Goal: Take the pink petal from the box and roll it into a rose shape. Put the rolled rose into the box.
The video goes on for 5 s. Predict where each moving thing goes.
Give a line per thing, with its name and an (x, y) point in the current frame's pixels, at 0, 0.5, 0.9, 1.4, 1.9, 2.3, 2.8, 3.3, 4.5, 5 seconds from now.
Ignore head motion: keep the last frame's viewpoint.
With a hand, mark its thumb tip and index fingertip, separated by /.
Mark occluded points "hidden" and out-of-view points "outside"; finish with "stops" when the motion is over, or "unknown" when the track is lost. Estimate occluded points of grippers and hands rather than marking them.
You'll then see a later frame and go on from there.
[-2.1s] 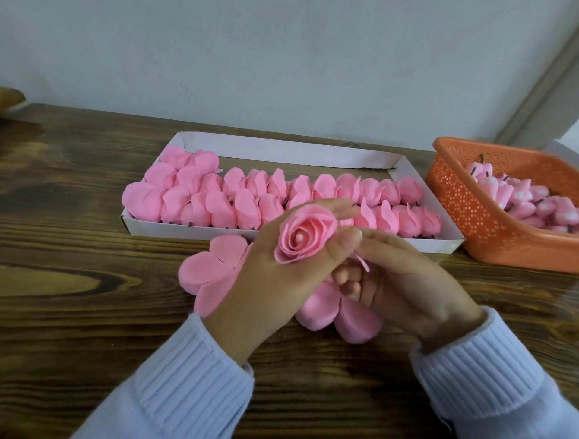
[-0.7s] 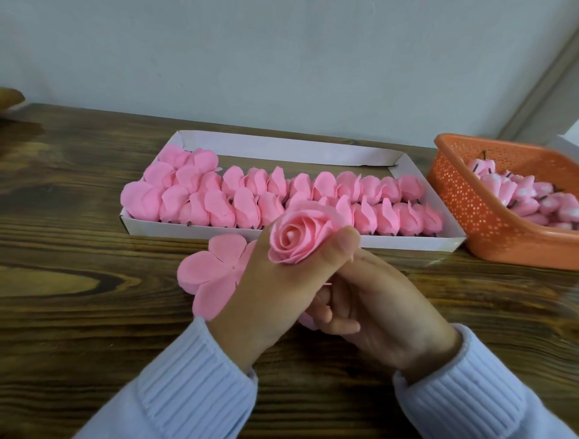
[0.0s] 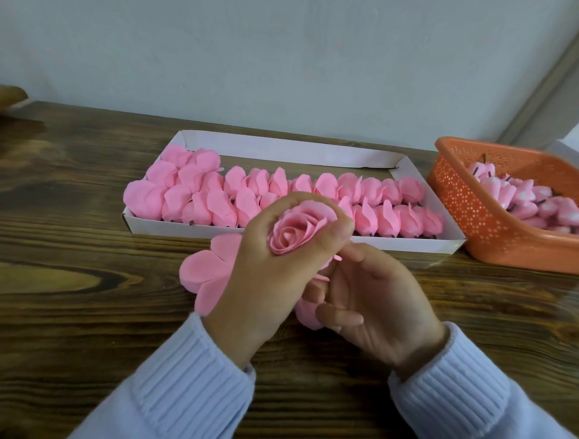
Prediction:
pink foam rose: (301, 229) (311, 235) (312, 238) (299, 239) (306, 244) (307, 244) (286, 231) (284, 233) (305, 233) (349, 222)
left hand: (351, 226)/(344, 223) (369, 251)/(365, 236) (369, 251)/(368, 246) (361, 236)/(357, 248) (368, 241)/(371, 247) (367, 242)/(376, 246) (347, 222)/(337, 224) (340, 218)/(338, 215) (354, 233)/(358, 243) (358, 233)/(316, 211)
right hand: (322, 241)/(296, 237) (326, 245)/(296, 252) (321, 245)/(289, 256) (322, 249)/(285, 239) (320, 247)/(292, 272) (321, 245)/(289, 276) (315, 256)/(321, 285) (317, 248)/(287, 238) (318, 247)/(282, 242) (339, 225)/(328, 252)

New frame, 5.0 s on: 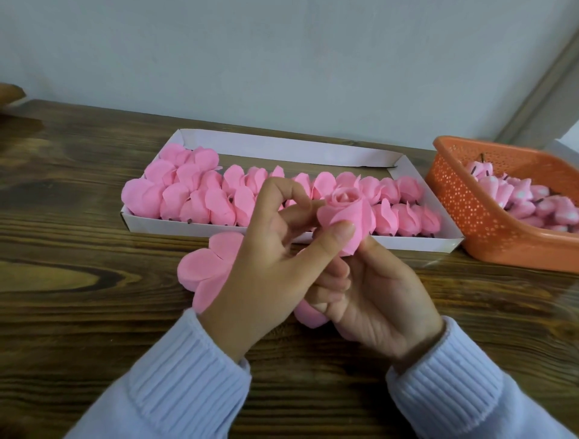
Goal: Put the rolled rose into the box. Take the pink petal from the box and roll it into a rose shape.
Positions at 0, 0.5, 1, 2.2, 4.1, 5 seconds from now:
pink foam rose: (346, 220) (274, 122) (243, 136) (222, 161) stops
left hand: (356, 230)/(313, 209) (278, 119)/(247, 52) (248, 132)/(250, 123) (228, 137)/(214, 140) unknown
right hand: (337, 223)/(326, 249) (340, 218)/(306, 237) (326, 238)/(296, 249) (318, 242)/(292, 251) unknown

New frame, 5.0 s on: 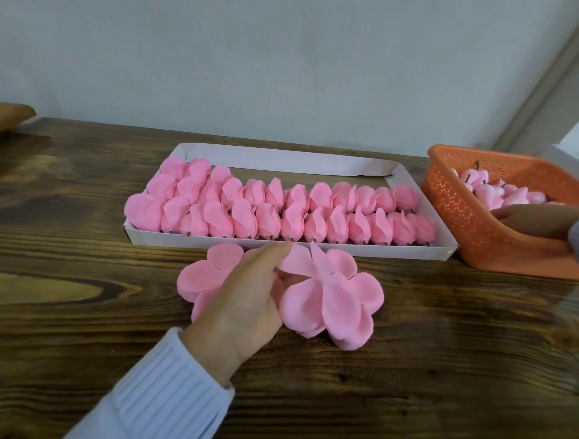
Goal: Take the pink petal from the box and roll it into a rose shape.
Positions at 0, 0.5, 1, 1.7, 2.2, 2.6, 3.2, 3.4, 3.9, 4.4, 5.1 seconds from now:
pink five-petal foam sheet: hidden hidden (323, 269) (321, 276) (319, 273) (322, 273) (325, 275) (324, 273) (327, 271) (318, 269) (314, 288)
pink foam bud with stem: hidden hidden (492, 151) (351, 248) (331, 263) (336, 262) (328, 271) (310, 258) (317, 263) (306, 256) (304, 278)

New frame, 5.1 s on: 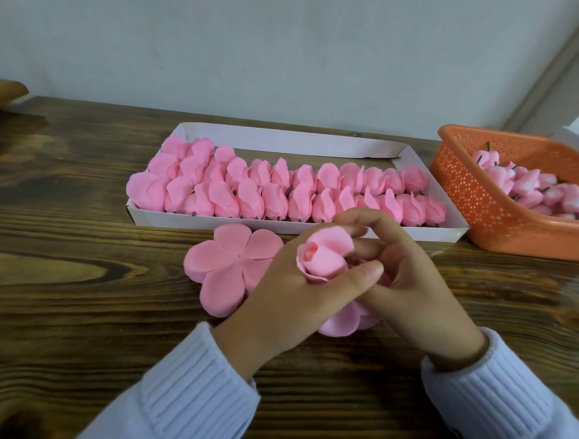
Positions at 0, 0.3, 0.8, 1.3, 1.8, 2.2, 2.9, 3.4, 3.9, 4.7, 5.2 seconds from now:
pink five-petal foam sheet: (332, 262) (325, 262) (327, 257) (332, 248) (320, 242) (327, 246) (341, 257) (325, 243) (341, 250) (346, 256) (335, 248)
pink foam bud with stem: (318, 256) (299, 247) (294, 247) (309, 250) (300, 244) (306, 247) (316, 254) (291, 235) (312, 247) (316, 250) (293, 241)
left hand: (371, 267)/(380, 229) (345, 242)/(367, 234) (353, 230)/(354, 201) (363, 241)/(378, 238) (357, 235)/(366, 237) (357, 239)/(363, 243) (385, 276)/(380, 260) (352, 232)/(366, 225) (372, 248)/(384, 250) (376, 266)/(369, 280) (354, 246)/(364, 244)
right hand: (328, 274)/(332, 223) (346, 249)/(342, 202) (346, 248)/(337, 236) (357, 238)/(360, 236) (363, 249)/(358, 219) (331, 263)/(331, 237) (341, 265)/(314, 240) (349, 241)/(342, 236) (357, 238)/(377, 218) (382, 237)/(384, 244) (348, 251)/(323, 248)

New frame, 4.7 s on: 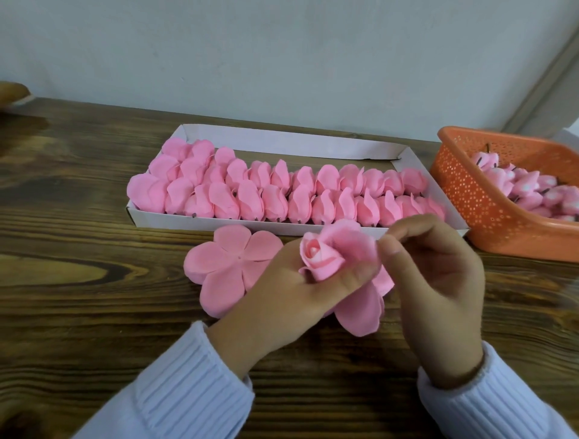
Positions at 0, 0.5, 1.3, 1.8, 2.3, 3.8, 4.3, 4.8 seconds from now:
pink five-petal foam sheet: (346, 258) (334, 250) (344, 250) (344, 252) (326, 230) (313, 230) (312, 235) (311, 237)
pink foam bud with stem: (316, 252) (293, 243) (306, 250) (314, 258) (284, 235) (295, 230) (292, 226) (299, 233)
left hand: (375, 268)/(369, 282) (353, 248)/(363, 246) (368, 258)/(360, 262) (371, 268)/(362, 257) (343, 224)/(337, 240) (337, 242)/(360, 244) (340, 226)/(338, 238) (333, 219)/(348, 236)
right hand: (382, 239)/(384, 246) (347, 253)/(323, 250) (332, 252)/(290, 240) unknown

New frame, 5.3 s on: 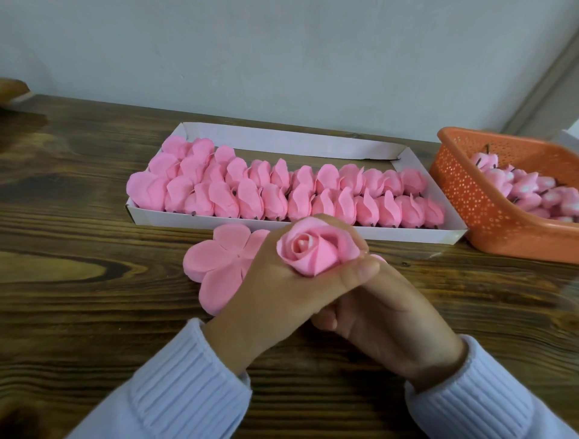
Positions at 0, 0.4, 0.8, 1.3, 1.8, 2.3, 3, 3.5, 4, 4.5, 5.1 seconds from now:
pink five-petal foam sheet: (318, 246) (297, 229) (300, 242) (306, 247) (305, 248) (305, 252) (311, 258) (296, 247) (220, 221) (225, 221) (228, 221)
pink foam bud with stem: (304, 244) (276, 229) (290, 237) (297, 247) (295, 245) (297, 247) (302, 256) (286, 242) hidden hidden hidden
left hand: (374, 267)/(360, 256) (355, 249)/(347, 218) (361, 253)/(339, 252) (368, 259)/(363, 268) (364, 247)/(367, 268) (369, 255)/(370, 273) (373, 263)/(378, 273) (348, 232)/(352, 268) (211, 163)/(216, 197) (212, 165)/(219, 197) (214, 164)/(221, 197)
right hand: (326, 265)/(288, 259) (323, 261)/(328, 294) (324, 272)/(300, 243) (326, 259)/(295, 277) (323, 257)/(294, 260) (335, 265)/(304, 286) (326, 259)/(297, 273) (322, 246)/(298, 270) (267, 284)/(269, 289) (278, 284)/(266, 291) (277, 285)/(273, 293)

